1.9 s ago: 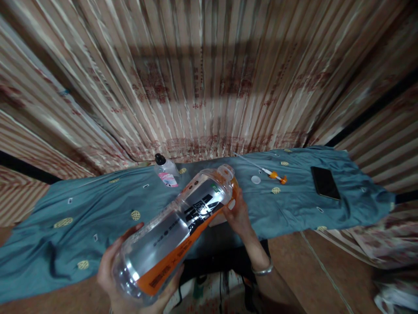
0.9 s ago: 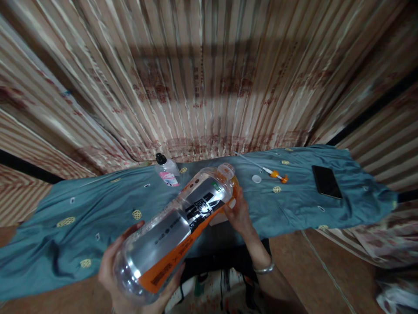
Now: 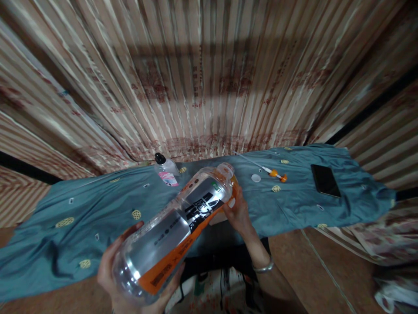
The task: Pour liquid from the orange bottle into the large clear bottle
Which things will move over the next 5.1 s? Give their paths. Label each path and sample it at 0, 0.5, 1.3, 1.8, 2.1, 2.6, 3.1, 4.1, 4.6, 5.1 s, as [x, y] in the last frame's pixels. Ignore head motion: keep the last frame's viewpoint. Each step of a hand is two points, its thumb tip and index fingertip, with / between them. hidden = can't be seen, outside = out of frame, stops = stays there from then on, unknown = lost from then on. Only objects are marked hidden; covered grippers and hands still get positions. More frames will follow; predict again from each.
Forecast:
left hand: [176, 258]/[116, 237] [176, 260]/[119, 240] [176, 250]/[126, 231] [180, 254]/[113, 235] [180, 253]/[120, 234] [179, 256]/[119, 234] [176, 260]/[122, 236] [176, 254]/[127, 236] [178, 254]/[124, 235] [180, 255]/[120, 235]

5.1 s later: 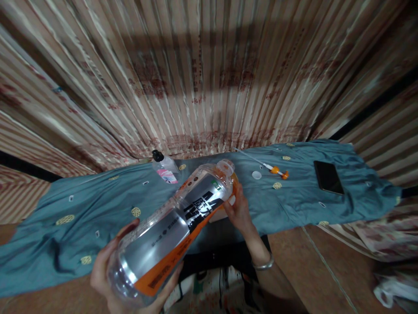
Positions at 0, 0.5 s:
left hand: [178, 253]/[114, 235] [168, 258]/[107, 238]

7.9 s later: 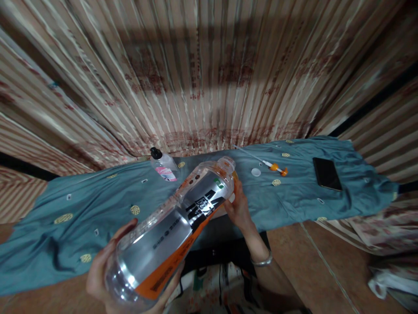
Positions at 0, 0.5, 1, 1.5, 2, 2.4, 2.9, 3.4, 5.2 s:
large clear bottle with silver and orange label: hidden [173, 227] [173, 226] [175, 222] [175, 220] [177, 219] [174, 217] [175, 219] hidden
small orange bottle: [235, 182] [235, 182] [235, 182] [233, 185] [229, 185] [228, 183] [225, 185] [226, 185] [230, 186]

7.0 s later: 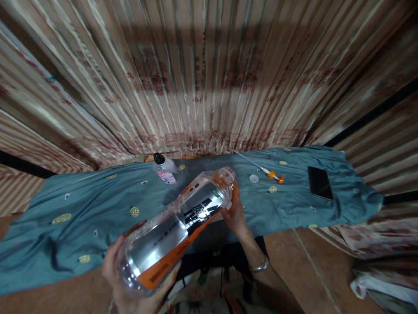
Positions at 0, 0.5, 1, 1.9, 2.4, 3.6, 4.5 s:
left hand: [176, 251]/[120, 231] [177, 252]/[120, 233] [174, 253]/[118, 235] [179, 255]/[119, 234] [177, 253]/[121, 236] [180, 251]/[131, 234] [180, 250]/[124, 235]

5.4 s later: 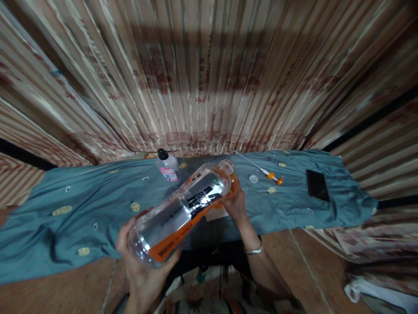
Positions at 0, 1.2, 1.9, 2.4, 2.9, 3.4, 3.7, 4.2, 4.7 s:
large clear bottle with silver and orange label: [182, 211] [179, 221] [178, 222] stops
left hand: [175, 236]/[133, 217] [183, 246]/[131, 229] [173, 244]/[127, 236] [173, 246]/[124, 235] [170, 246]/[123, 230] [173, 241]/[126, 222] [168, 244]/[130, 224] [171, 241]/[123, 223] [173, 243]/[126, 224]

